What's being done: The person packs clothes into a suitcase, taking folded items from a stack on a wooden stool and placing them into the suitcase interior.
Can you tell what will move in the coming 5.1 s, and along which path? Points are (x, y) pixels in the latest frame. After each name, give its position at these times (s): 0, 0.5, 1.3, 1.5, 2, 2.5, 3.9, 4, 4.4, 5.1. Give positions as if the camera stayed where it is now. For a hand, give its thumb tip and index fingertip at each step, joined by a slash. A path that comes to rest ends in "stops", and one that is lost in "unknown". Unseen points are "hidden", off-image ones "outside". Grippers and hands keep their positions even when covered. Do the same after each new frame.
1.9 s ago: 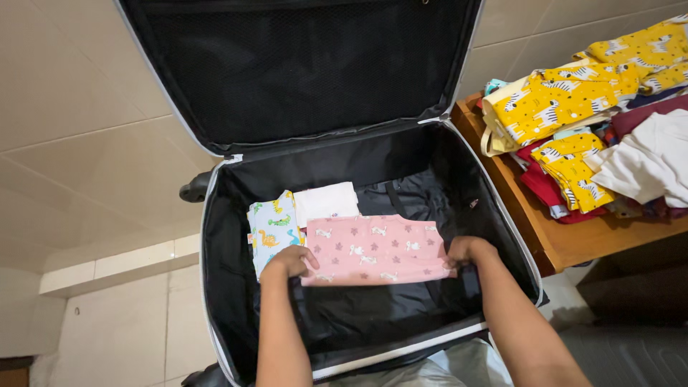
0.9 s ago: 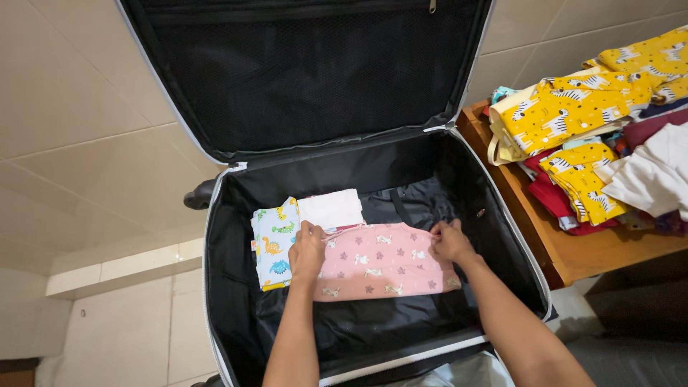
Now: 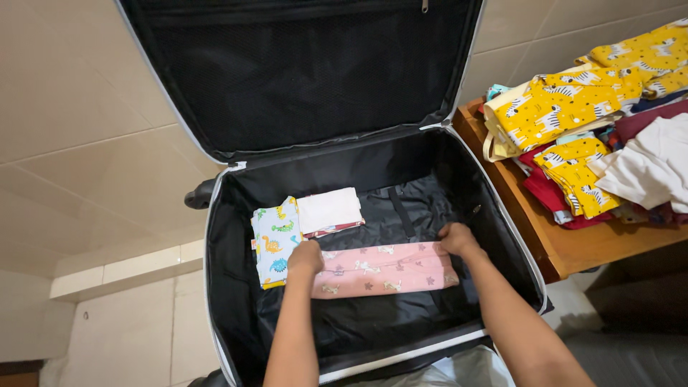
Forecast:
left hand: (316, 255)/(314, 253) (316, 259)/(316, 255) (313, 278)/(308, 265) (314, 281)/(306, 267) (307, 277)/(303, 266) (315, 266)/(322, 262) (362, 284)/(355, 251) (387, 290)/(384, 248) (402, 305)/(402, 264) (422, 285)/(411, 255)
right hand: (440, 247)/(441, 234) (434, 249)/(439, 230) (447, 278)/(445, 276) (442, 278)/(441, 273) (441, 270)/(445, 267) (434, 244)/(444, 235) (432, 251)/(445, 237) (434, 253)/(440, 241) (429, 244)/(434, 249) (426, 243)/(421, 253)

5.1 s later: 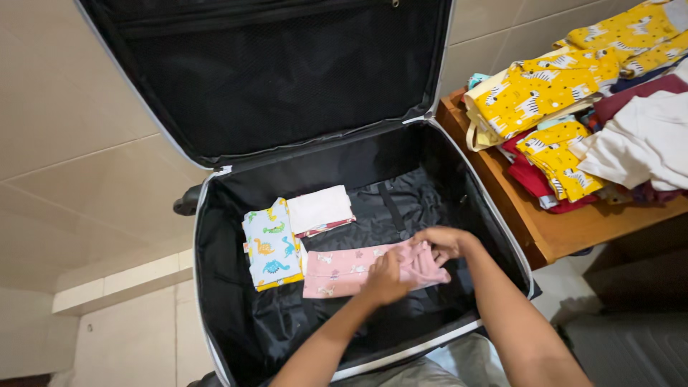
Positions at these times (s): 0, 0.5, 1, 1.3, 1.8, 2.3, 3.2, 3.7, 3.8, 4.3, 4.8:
pink patterned child's shirt: (371, 267) (345, 276) (338, 274) (336, 277) (336, 278) (339, 285) (264, 240) (277, 240) (274, 241) (268, 242) (270, 249)
left hand: (412, 283)/(399, 254) (326, 229)/(349, 245) (325, 277)/(326, 252) (316, 264)/(319, 261) (307, 256)/(293, 261) (287, 249)/(278, 256) (272, 246)/(257, 242) (279, 245)/(249, 223) (280, 247)/(248, 225) (286, 246)/(245, 227) (283, 235)/(246, 222)
right hand: (413, 241)/(410, 252) (348, 232)/(345, 248) (357, 273)/(349, 246) (356, 293)/(341, 252) (352, 267)/(349, 249) (351, 278)/(352, 275) (287, 256)/(279, 246) (298, 260)/(302, 248) (295, 260)/(298, 236) (296, 261)/(284, 231) (304, 267)/(301, 234)

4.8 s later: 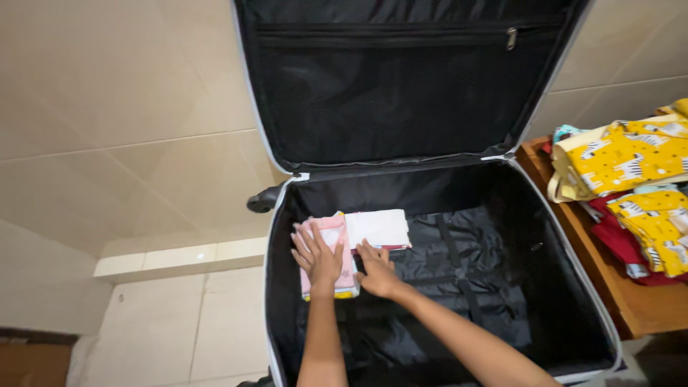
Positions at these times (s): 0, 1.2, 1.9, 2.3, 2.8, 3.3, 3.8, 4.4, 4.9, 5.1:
white child's T-shirt: outside outside outside outside outside outside outside (437, 251) (429, 244) (435, 249)
left hand: (342, 242)/(311, 223) (363, 234)/(346, 205) (442, 192)/(438, 175) (586, 206)/(585, 187) outside outside/(673, 212) (647, 221)/(642, 204) (413, 226)/(421, 223) (377, 226)/(381, 228) (371, 218)/(376, 221)
right hand: (358, 279)/(359, 246) (376, 279)/(381, 250) (448, 250)/(465, 219) (594, 233)/(624, 209) outside outside outside (440, 234)/(420, 233) (462, 229)/(444, 227) (472, 227)/(461, 220)

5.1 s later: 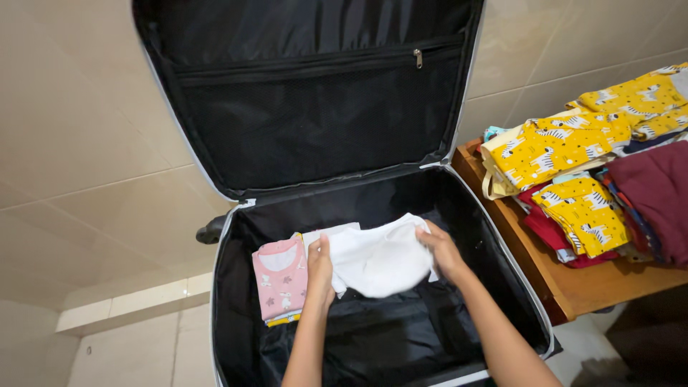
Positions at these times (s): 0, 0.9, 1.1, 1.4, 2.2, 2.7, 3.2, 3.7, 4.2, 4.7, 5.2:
white child's T-shirt: (380, 258) (346, 254) (344, 254) (339, 251) (347, 252) (360, 243) (361, 268) (362, 270) (363, 272) (362, 263) (362, 264)
left hand: (324, 236)/(332, 238) (325, 237)/(347, 227) (317, 240)/(336, 225) (304, 243)/(323, 225) (313, 242)/(330, 225) (279, 236)/(286, 222) (307, 281)/(274, 268) (297, 312)/(303, 296) (313, 320)/(305, 307) (297, 286)/(289, 278) (298, 280)/(297, 276)
right hand: (420, 232)/(410, 226) (377, 266)/(384, 263) (374, 267)/(378, 270) (386, 253)/(370, 254) (398, 247)/(389, 248) (459, 225)/(447, 219) (455, 253)/(449, 250) (441, 277)/(462, 263) (420, 294)/(412, 290) (423, 271)/(418, 267) (436, 282)/(439, 275)

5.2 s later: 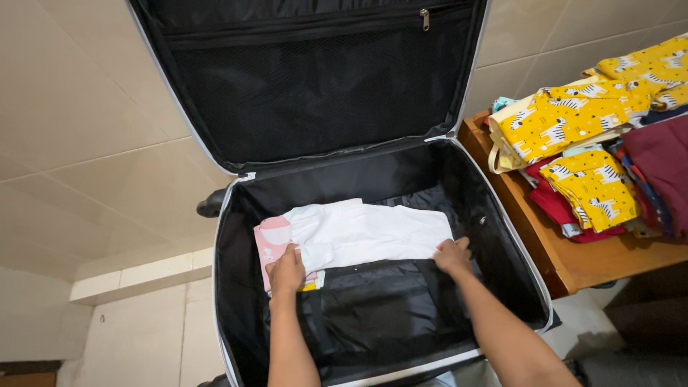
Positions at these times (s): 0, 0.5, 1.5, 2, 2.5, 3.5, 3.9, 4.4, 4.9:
white child's T-shirt: (363, 236) (362, 238) (369, 239) (362, 239) (367, 241) (363, 246) stops
left hand: (299, 251)/(298, 248) (294, 260)/(288, 255) (298, 258)/(290, 255) (305, 262)/(277, 244) (306, 229)/(280, 229) (305, 233)/(301, 232) (307, 248)/(303, 246) (305, 243)/(295, 247) (302, 238)/(296, 247)
right hand: (438, 254)/(441, 247) (449, 252)/(446, 247) (335, 271)/(327, 265) (366, 250)/(360, 234) (425, 228)/(432, 202) (431, 224)/(425, 218) (436, 222)/(430, 218) (409, 231)/(412, 225) (415, 240)/(414, 235)

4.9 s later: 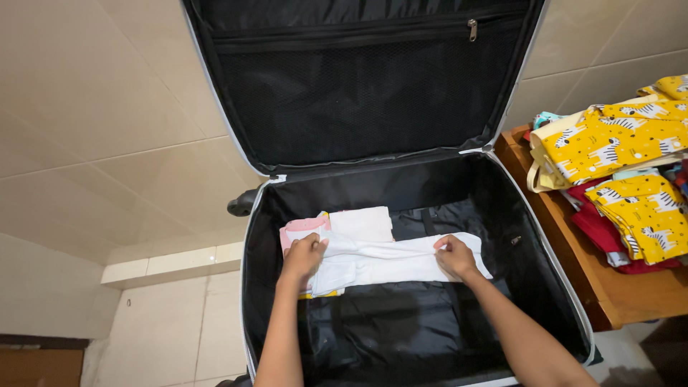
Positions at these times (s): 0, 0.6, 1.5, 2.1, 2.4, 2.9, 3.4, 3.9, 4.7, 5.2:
left hand: (326, 243)/(319, 252) (328, 264)/(309, 254) (327, 278)/(315, 272) (328, 272)/(308, 245) (339, 258)/(346, 250) (339, 262)/(346, 254) (417, 268)/(418, 257) (433, 248)/(434, 244) (441, 268)/(445, 254) (440, 266)/(444, 256)
right hand: (439, 254)/(438, 249) (432, 263)/(425, 256) (433, 270)/(442, 268) (437, 270)/(451, 269) (440, 267)/(450, 266) (457, 263)/(462, 258) (477, 244)/(480, 241) (441, 276)/(447, 265) (448, 265)/(450, 260) (477, 245)/(482, 244)

